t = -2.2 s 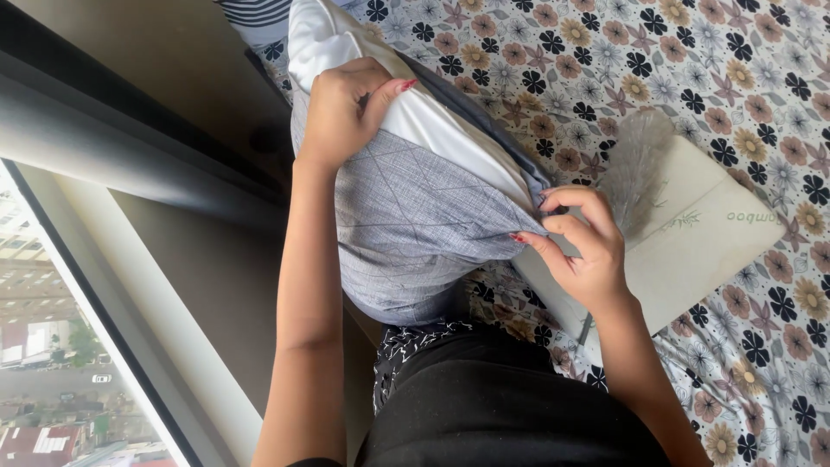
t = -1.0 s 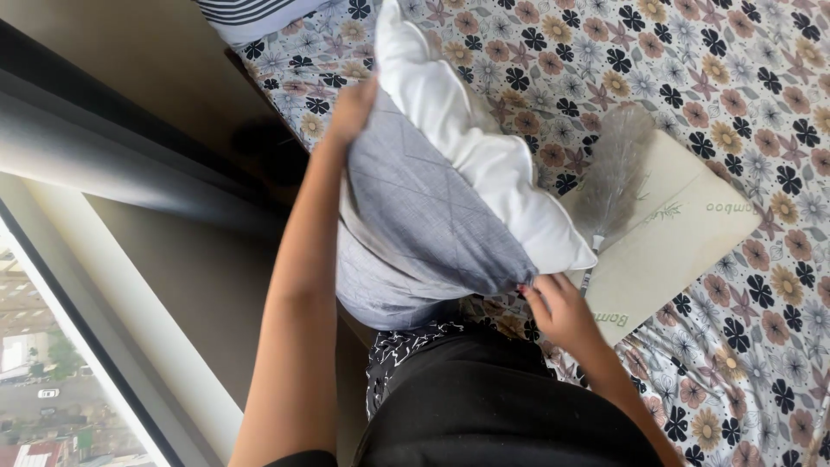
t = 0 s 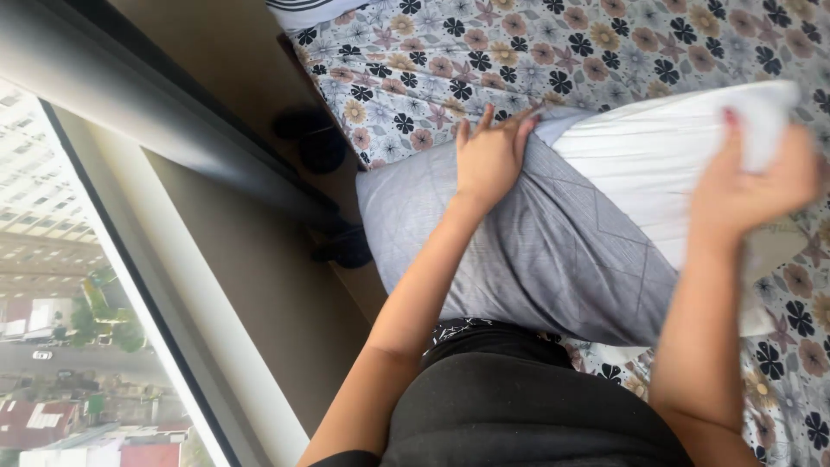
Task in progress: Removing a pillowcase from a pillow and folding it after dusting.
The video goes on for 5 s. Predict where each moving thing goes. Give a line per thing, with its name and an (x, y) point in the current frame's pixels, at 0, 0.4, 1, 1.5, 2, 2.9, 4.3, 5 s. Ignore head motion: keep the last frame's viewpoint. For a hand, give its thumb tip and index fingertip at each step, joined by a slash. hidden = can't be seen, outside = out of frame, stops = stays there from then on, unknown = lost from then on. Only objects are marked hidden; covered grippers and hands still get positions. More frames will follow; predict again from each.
gray pillowcase: (532, 246) (509, 236) (526, 201) (533, 188) (504, 187) (468, 205) (593, 158) (552, 176)
soft white pillow: (642, 162) (663, 172) (673, 102) (707, 132) (707, 132) (707, 132) (828, 226) (743, 251)
left hand: (530, 125)/(530, 107) (477, 163)/(486, 152) (509, 190)/(502, 161) (531, 215)/(523, 217) (532, 208)/(514, 221) (569, 267)/(544, 271) (631, 208)/(641, 178) (595, 301)/(558, 280)
right hand: (744, 118)/(756, 116) (751, 116)/(794, 99) (677, 233)/(692, 237) (638, 238)/(680, 226) (609, 257)/(632, 259) (648, 230)/(763, 200) outside (736, 338)/(711, 325)

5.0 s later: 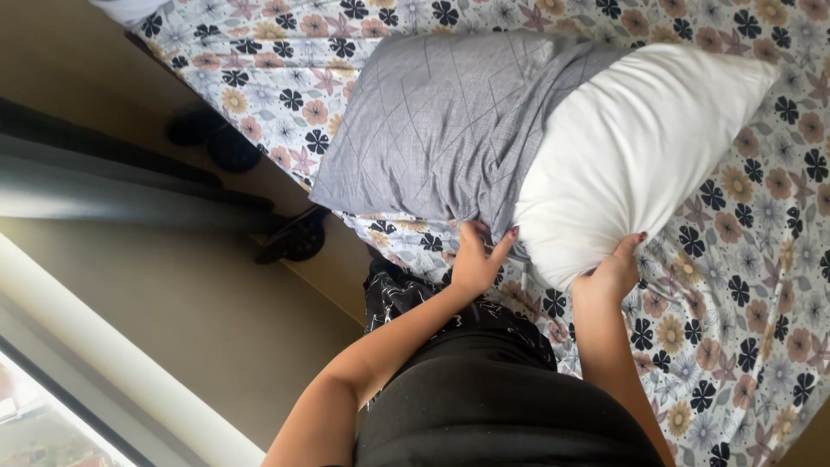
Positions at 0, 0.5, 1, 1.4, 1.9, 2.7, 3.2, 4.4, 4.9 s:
gray pillowcase: (441, 123) (431, 116) (407, 118) (410, 146) (422, 136) (407, 128) (321, 125) (381, 129) (364, 129)
soft white pillow: (616, 149) (605, 139) (584, 158) (537, 234) (549, 236) (559, 262) (532, 246) (546, 165) (529, 172)
left hand: (513, 237)/(477, 226) (523, 240)/(493, 224) (456, 221)/(445, 213) (392, 262)/(386, 240) (424, 266)/(402, 266) (564, 132)/(531, 141) (409, 34)/(399, 51) (451, 218)/(430, 232) (399, 185)/(389, 200)
right hand: (643, 235)/(624, 229) (588, 237)/(596, 237) (604, 239)/(602, 218) (582, 346)/(575, 325) (684, 123)/(693, 115) (565, 206)/(568, 197) (553, 250)/(549, 251) (460, 238)/(489, 195) (510, 209)/(500, 187)

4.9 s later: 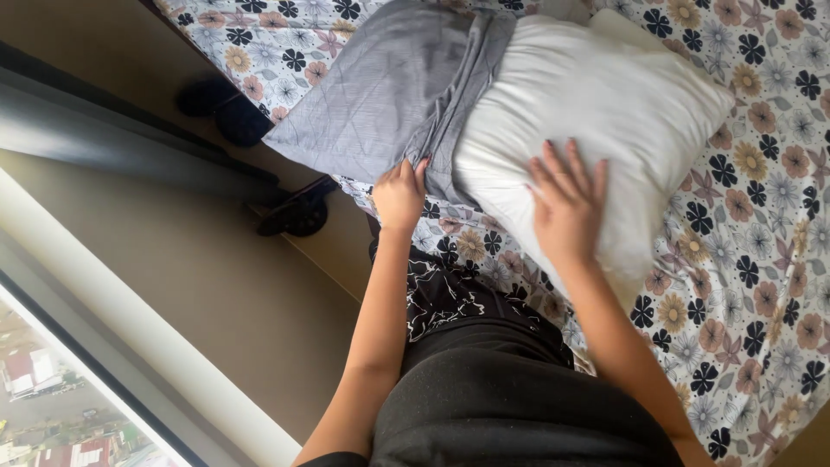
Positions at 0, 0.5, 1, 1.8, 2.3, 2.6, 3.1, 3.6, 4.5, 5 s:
gray pillowcase: (389, 97) (369, 96) (366, 100) (451, 47) (375, 104) (363, 104) (355, 106) (345, 100) (351, 128) (350, 151)
soft white pillow: (577, 136) (574, 166) (579, 153) (560, 200) (519, 197) (511, 195) (501, 198) (476, 225) (498, 214) (540, 251)
left hand: (421, 158)/(409, 173) (423, 128)/(400, 141) (483, 222)/(437, 194) (356, 81)/(357, 65) (357, 190)/(330, 182) (355, 179)/(329, 179) (346, 175)/(339, 186) (268, 126)/(267, 124) (267, 170)/(265, 165) (157, 50)/(153, 71)
right hand: (537, 186)/(529, 162) (594, 158)/(594, 140) (609, 116)/(608, 137) (620, 224)/(616, 215) (460, 252)/(463, 241) (400, 214)/(410, 177) (389, 215)/(395, 207) (442, 272)/(466, 277) (511, 214)/(536, 220) (616, 285)/(631, 291)

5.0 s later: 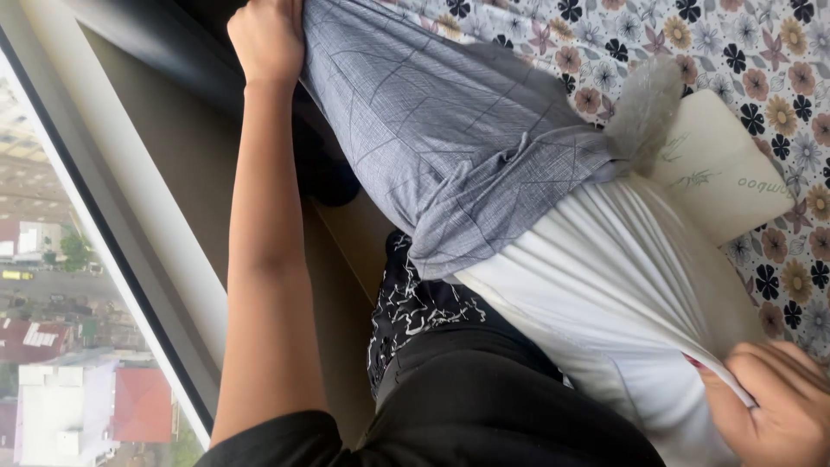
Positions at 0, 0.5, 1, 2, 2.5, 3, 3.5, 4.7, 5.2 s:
gray pillowcase: (454, 143) (456, 143) (465, 154) (493, 146) (523, 144) (568, 139) (562, 183) (338, 178) (396, 133)
soft white pillow: (622, 298) (585, 271) (567, 264) (701, 275) (705, 298) (712, 328) (731, 383) (615, 255) (605, 245)
left hand: outside/(289, 10) (464, 71)/(437, 51) (431, 129)/(430, 135) (506, 25)/outside unknown
right hand: (699, 358)/(717, 369) (490, 284)/(517, 290) (621, 130)/(610, 143) (637, 206)/(637, 183) (706, 252)/(705, 226) (656, 246)/(654, 228) (651, 293)/(643, 277) (792, 379)/(784, 372) (695, 229)/(691, 214)

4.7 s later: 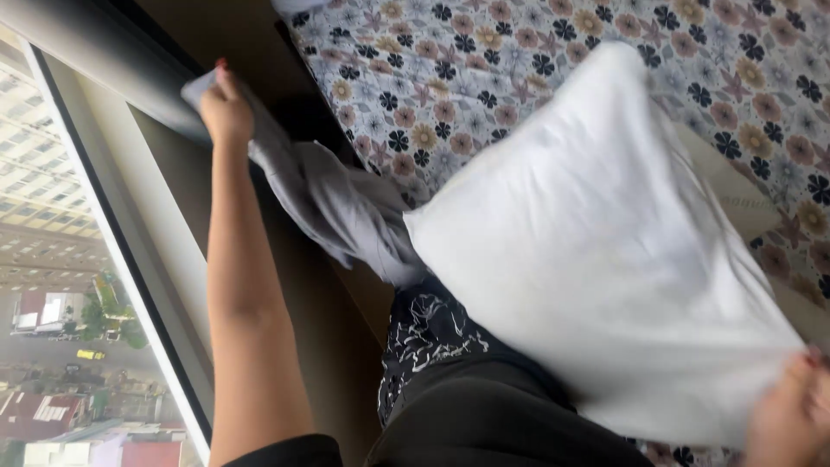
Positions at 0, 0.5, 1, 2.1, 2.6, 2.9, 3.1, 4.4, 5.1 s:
gray pillowcase: (331, 195) (363, 133) (439, 119) (459, 100) (459, 100) (459, 100) (459, 100) (436, 57) (450, 93)
soft white pillow: (603, 259) (577, 238) (595, 236) (621, 236) (688, 249) (762, 339) (727, 341) (689, 296) (689, 296)
left hand: (224, 66)/(241, 97) outside/(333, 28) (449, 40)/(458, 43) (445, 162)/(433, 181) (536, 150)/(522, 166) (649, 201)/(650, 188) (579, 256)/(609, 220) (499, 277)/(499, 257) (422, 212)/(404, 187)
right hand: (793, 372)/(784, 366) (665, 222)/(661, 209) (682, 216)/(680, 200) (813, 399)/(776, 388) unknown

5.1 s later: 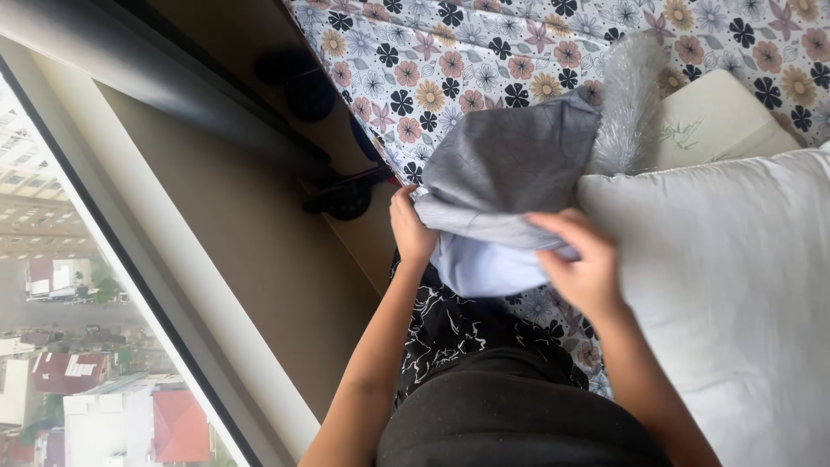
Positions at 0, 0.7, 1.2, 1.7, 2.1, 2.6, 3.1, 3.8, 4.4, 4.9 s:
gray pillowcase: (506, 188) (485, 228) (471, 216) outside (487, 163) outside (498, 172) (559, 20) (614, 41) (480, 179)
left hand: (432, 210)/(411, 185) (414, 250)/(412, 228) (378, 208)/(380, 211) outside (373, 256)/(383, 247) (352, 33)/outside (400, 277)/(413, 265) (434, 224)/(444, 212) (407, 80)/(418, 9) (395, 292)/(405, 284)
right hand: (539, 247)/(532, 218) (601, 233)/(606, 200) (588, 198)/(590, 197) unknown

